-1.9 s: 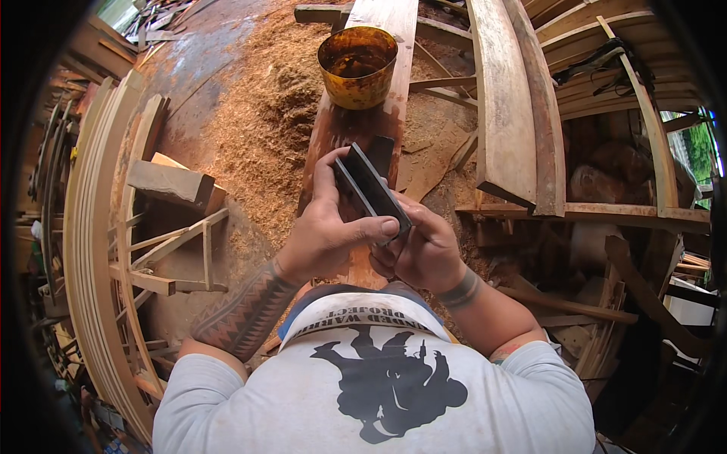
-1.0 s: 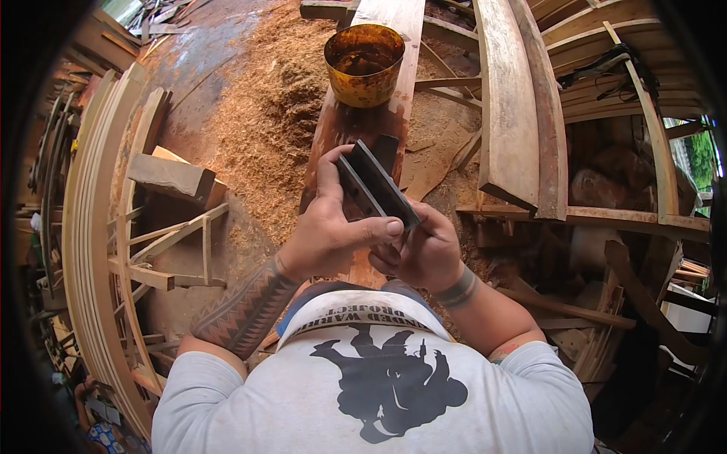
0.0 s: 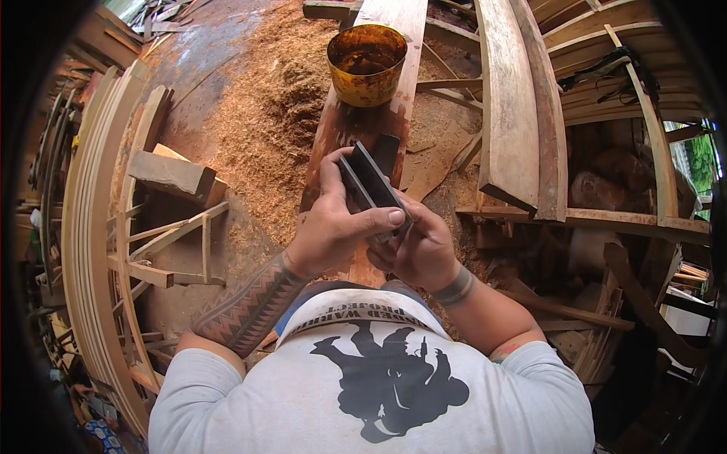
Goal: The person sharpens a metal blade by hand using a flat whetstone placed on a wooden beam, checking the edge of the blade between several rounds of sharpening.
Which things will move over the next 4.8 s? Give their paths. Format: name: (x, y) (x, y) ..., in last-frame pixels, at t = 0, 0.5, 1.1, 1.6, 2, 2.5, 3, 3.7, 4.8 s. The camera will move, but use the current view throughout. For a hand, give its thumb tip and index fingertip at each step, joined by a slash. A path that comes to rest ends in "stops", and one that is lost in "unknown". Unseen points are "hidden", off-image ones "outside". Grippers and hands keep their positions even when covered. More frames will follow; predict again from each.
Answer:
metal planer blade in sharpening holder: (374, 188) (367, 192) (377, 204) (375, 207) (387, 210) (387, 208) (382, 210) (382, 240) (363, 202)
left hand: (397, 212)/(357, 154) (403, 230)/(357, 154) (349, 150)/(357, 170) (355, 159)/(359, 173) (353, 187)/(369, 175) (354, 186)/(368, 166) (349, 190)/(364, 169) (350, 226)/(347, 217) (336, 189)/(367, 170)
right hand: (401, 197)/(367, 182) (393, 205)/(361, 189) (405, 201)/(365, 192) (411, 206)/(366, 196) (416, 208)/(369, 207) (418, 207)/(374, 214) (414, 208)/(367, 209) (404, 246)/(364, 203) (371, 237)/(373, 188)

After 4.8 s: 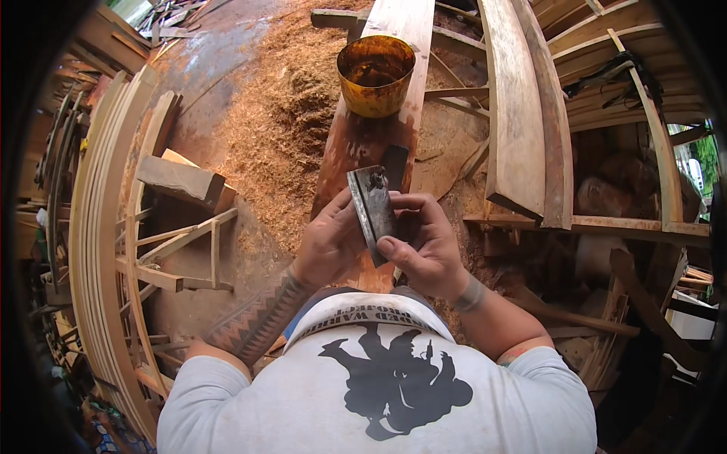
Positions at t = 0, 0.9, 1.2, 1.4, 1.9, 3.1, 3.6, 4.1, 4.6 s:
metal planer blade in sharpening holder: (374, 212) (388, 235) (385, 231) (380, 232) (387, 229) hidden (424, 66) (390, 200) (395, 204)
left hand: (348, 200)/(378, 182) (364, 230)/(372, 209) (366, 228)/(377, 202) (349, 206)/(377, 190) (362, 219)/(384, 199) (295, 257)/(300, 240) (317, 222)/(321, 211) (368, 192)/(374, 174) (374, 190)/(397, 179)
right hand: (382, 246)/(384, 199) (409, 234)/(391, 233) (408, 229)/(387, 229) (404, 232)/(381, 228) (411, 224)/(384, 227) (391, 78)/(396, 78) (425, 81)/(433, 65) (400, 209)/(401, 191) (391, 226)/(404, 186)

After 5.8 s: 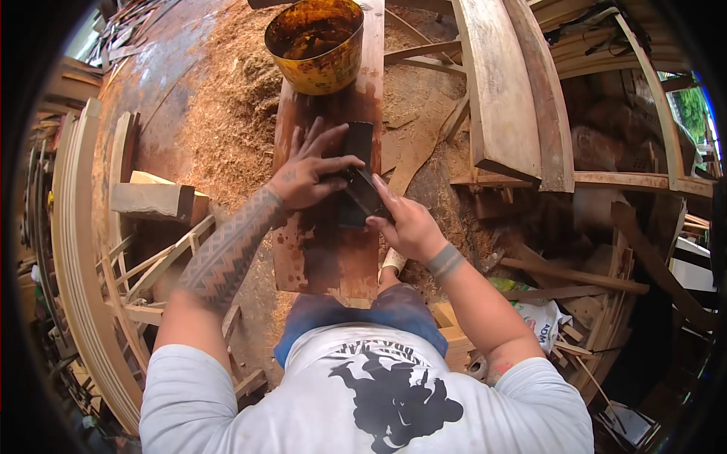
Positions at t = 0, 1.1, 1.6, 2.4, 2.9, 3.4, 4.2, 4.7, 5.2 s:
metal planer blade in sharpening holder: (366, 193) (363, 196) (352, 179) (363, 200) (359, 182) (367, 203) (351, 171) (344, 173) (353, 201)
left hand: (342, 190)/(358, 169) (339, 190)/(355, 168) (330, 172)/(345, 151) (340, 194)/(354, 173) (337, 174)/(356, 151) (343, 192)/(362, 171) (328, 164)/(345, 141) (319, 171)/(333, 148) (329, 197)/(341, 176)
right hand: (370, 223)/(378, 173) (369, 225)/(375, 176) (358, 208)/(363, 160) (369, 228)/(375, 182) (364, 211)/(374, 165) (374, 232)/(384, 185) (355, 200)/(365, 155) (351, 203)/(358, 156) (360, 230)/(365, 192)

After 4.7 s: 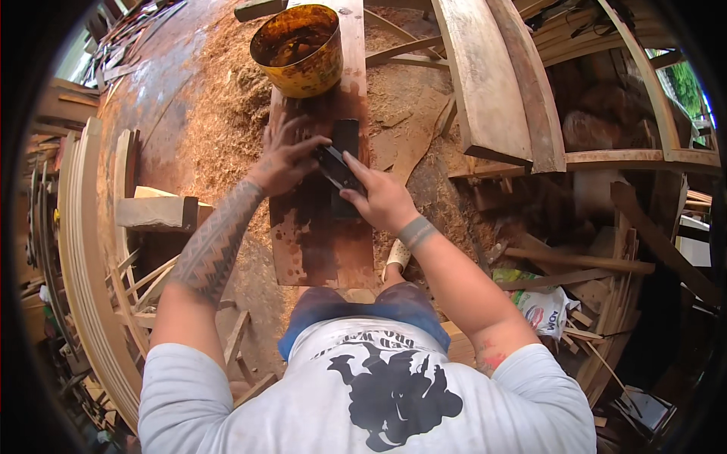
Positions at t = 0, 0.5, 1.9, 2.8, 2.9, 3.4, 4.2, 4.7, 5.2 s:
metal planer blade in sharpening holder: (337, 169) (347, 195) (366, 216) (343, 167) (348, 176) (355, 197) (358, 195) (350, 176) (346, 173)
left hand: (314, 168)/(326, 146) (325, 193)/(336, 172) (343, 211)/(362, 192) (328, 168)/(342, 145) (326, 170)/(340, 147) (330, 192)/(344, 169) (336, 193)/(349, 172) (330, 176)/(343, 153) (325, 171)/(336, 147)
right hand: (345, 196)/(349, 151) (355, 222)/(358, 185) (371, 236)/(376, 191) (352, 193)/(358, 151) (356, 202)/(361, 160) (362, 222)/(364, 181) (368, 221)/(369, 179) (362, 206)/(365, 164) (355, 200)/(358, 157)

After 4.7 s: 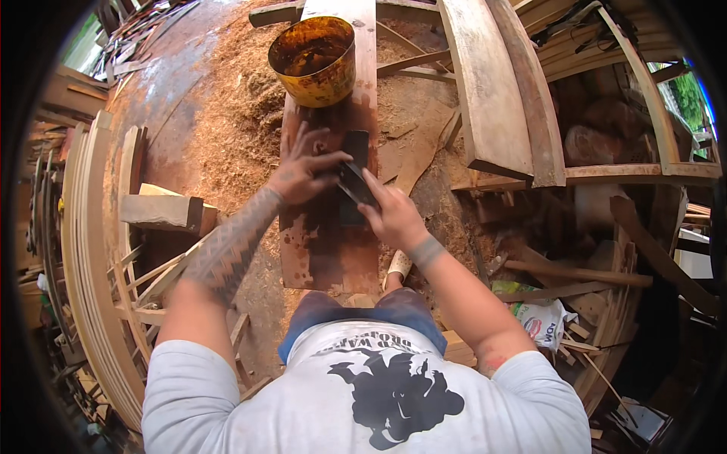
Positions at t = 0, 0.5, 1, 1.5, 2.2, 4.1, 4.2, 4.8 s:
metal planer blade in sharpening holder: (356, 185) (352, 182) (358, 191) (342, 171) (366, 225) (351, 246) (351, 246) (346, 268)
left hand: (336, 185)/(349, 163) (331, 180)/(343, 157) (337, 189)/(348, 166) (324, 171)/(334, 149) (335, 198)/(354, 209) (314, 243)/(334, 198) (315, 244)/(335, 199) (334, 294)/(328, 206)
right hand: (366, 214)/(371, 174) (360, 208)/(364, 167) (368, 214)/(369, 175) (350, 194)/(353, 156) (398, 213)/(377, 229) (408, 248)/(348, 304) (407, 248)/(356, 309) (397, 260)/(345, 299)

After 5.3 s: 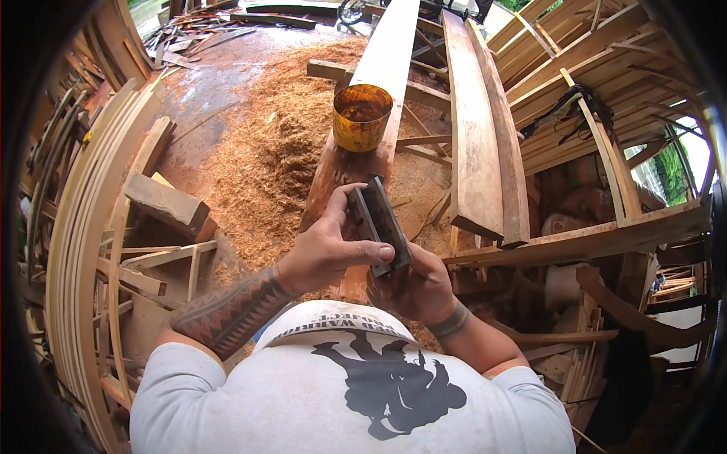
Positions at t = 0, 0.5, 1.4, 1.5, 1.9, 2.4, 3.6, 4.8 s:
metal planer blade in sharpening holder: (379, 226) (378, 230) (377, 236) (374, 236) (376, 233) (364, 242) (367, 253) (374, 265)
left hand: (387, 249)/(372, 191) (382, 256)/(367, 190) (351, 195)/(368, 190) (349, 192)/(366, 194) (348, 192)/(366, 194) (343, 189)/(366, 197) (359, 203)/(365, 210) (366, 240)/(366, 232)
right hand: (409, 233)/(381, 248) (411, 239)/(377, 260) (403, 242)/(360, 252) (400, 243)/(358, 253) (405, 242)/(360, 251) (384, 250)/(357, 252) (386, 258)/(353, 254) (396, 271)/(363, 263)

